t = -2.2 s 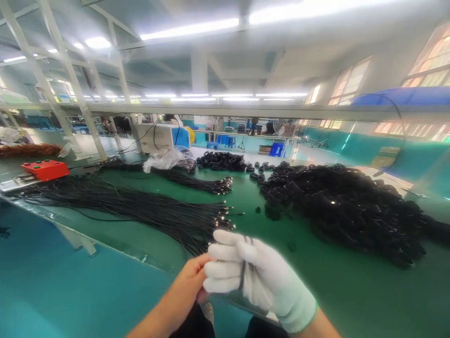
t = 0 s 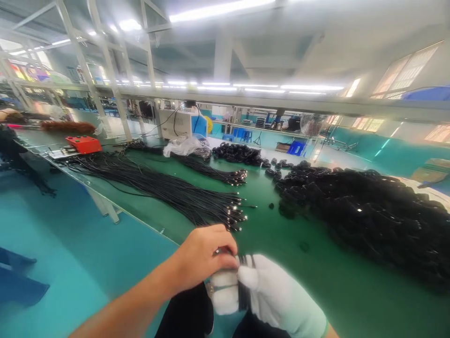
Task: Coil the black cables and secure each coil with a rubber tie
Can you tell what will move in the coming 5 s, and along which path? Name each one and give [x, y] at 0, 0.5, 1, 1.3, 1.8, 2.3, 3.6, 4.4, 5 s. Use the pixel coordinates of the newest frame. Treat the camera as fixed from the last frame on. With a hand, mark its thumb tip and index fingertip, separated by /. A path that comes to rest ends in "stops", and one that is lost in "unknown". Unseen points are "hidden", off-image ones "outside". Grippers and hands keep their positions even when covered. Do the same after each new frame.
black cable: [243, 284] [245, 268] [250, 257] [234, 278] [237, 285] [242, 286] [236, 283] [237, 281] [245, 245]
left hand: [234, 259]/[236, 260] [227, 275]/[230, 292] [229, 271]/[227, 287] [230, 263]/[223, 261] [229, 250]/[229, 256] [239, 269]/[236, 266] [227, 274]/[236, 266] [230, 261]/[245, 262] [237, 233]/[252, 236]
right hand: [242, 274]/[234, 274] [254, 244]/[243, 239] [250, 240]/[240, 231] [231, 263]/[220, 261] [232, 272]/[226, 272] [243, 278]/[228, 283] [233, 308]/[216, 300] unknown

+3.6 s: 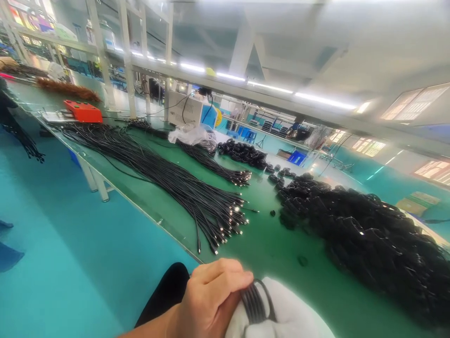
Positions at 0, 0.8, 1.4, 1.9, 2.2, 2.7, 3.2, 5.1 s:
black cable: [255, 302] [257, 300] [264, 257] [265, 258] [267, 249] [268, 247] [265, 255] [277, 227]
left hand: [242, 288]/[257, 283] [248, 275]/[265, 279] [253, 241]/[269, 248] [261, 243]/[261, 241] [253, 249]/[255, 245] [256, 265]/[256, 265] [255, 239]/[260, 242] [255, 225]/[250, 230]

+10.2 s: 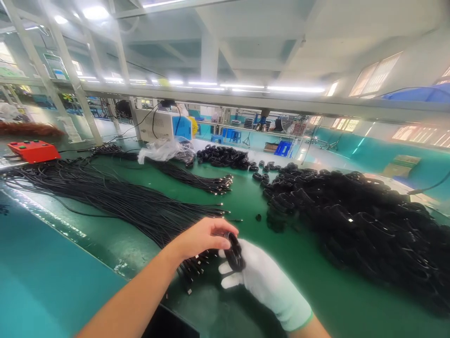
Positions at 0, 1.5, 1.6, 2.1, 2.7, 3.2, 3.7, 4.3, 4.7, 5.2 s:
black cable: [233, 253] [269, 218] [279, 207] hidden hidden hidden hidden hidden hidden hidden
bunch of black rubber ties: hidden hidden hidden hidden hidden hidden [283, 226] [276, 233] [275, 241] [273, 234]
right hand: [239, 249]/[224, 244] [271, 226]/[271, 213] [279, 214]/[282, 201] [268, 183]/[272, 180] [301, 215]/[296, 214] [289, 222]/[289, 216] [291, 233]/[286, 229] [278, 233]/[277, 228] [276, 233]/[276, 236] [275, 233]/[276, 237]

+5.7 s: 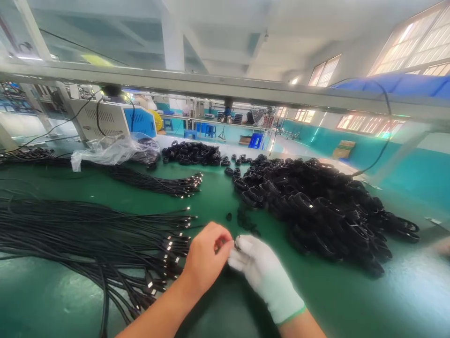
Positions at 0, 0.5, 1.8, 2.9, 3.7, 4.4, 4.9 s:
bunch of black rubber ties: [235, 243] [234, 240] [246, 257] [232, 247] [228, 244] stops
left hand: [229, 245]/[233, 244] [227, 235]/[226, 241] [221, 233]/[227, 236] [230, 241]/[227, 247] [227, 239]/[226, 243] [222, 246]/[218, 246] [223, 244]/[228, 248]
right hand: [239, 239]/[240, 243] [240, 236]/[241, 242] [256, 264]/[248, 256] [238, 247]/[238, 253] [228, 249]/[230, 252] [227, 251]/[225, 251] [235, 252]/[227, 257]

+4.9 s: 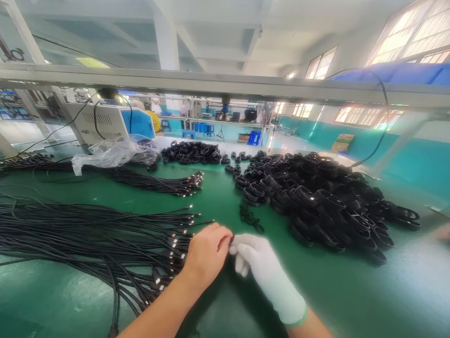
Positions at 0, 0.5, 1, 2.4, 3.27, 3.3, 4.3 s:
bunch of black rubber ties: [231, 240] [246, 240] hidden [246, 241] [264, 227] [264, 227] [261, 231]
left hand: [227, 239]/[233, 242] [214, 229]/[217, 234] [240, 210]/[243, 212] [217, 232]/[217, 237] [240, 228]/[241, 229] [240, 226]/[241, 228] [236, 223]/[238, 229]
right hand: [239, 246]/[232, 251] [246, 245]/[249, 255] [259, 231]/[270, 245] [250, 246]/[251, 252] [274, 225]/[268, 231] [273, 225]/[268, 230] [262, 224]/[257, 230]

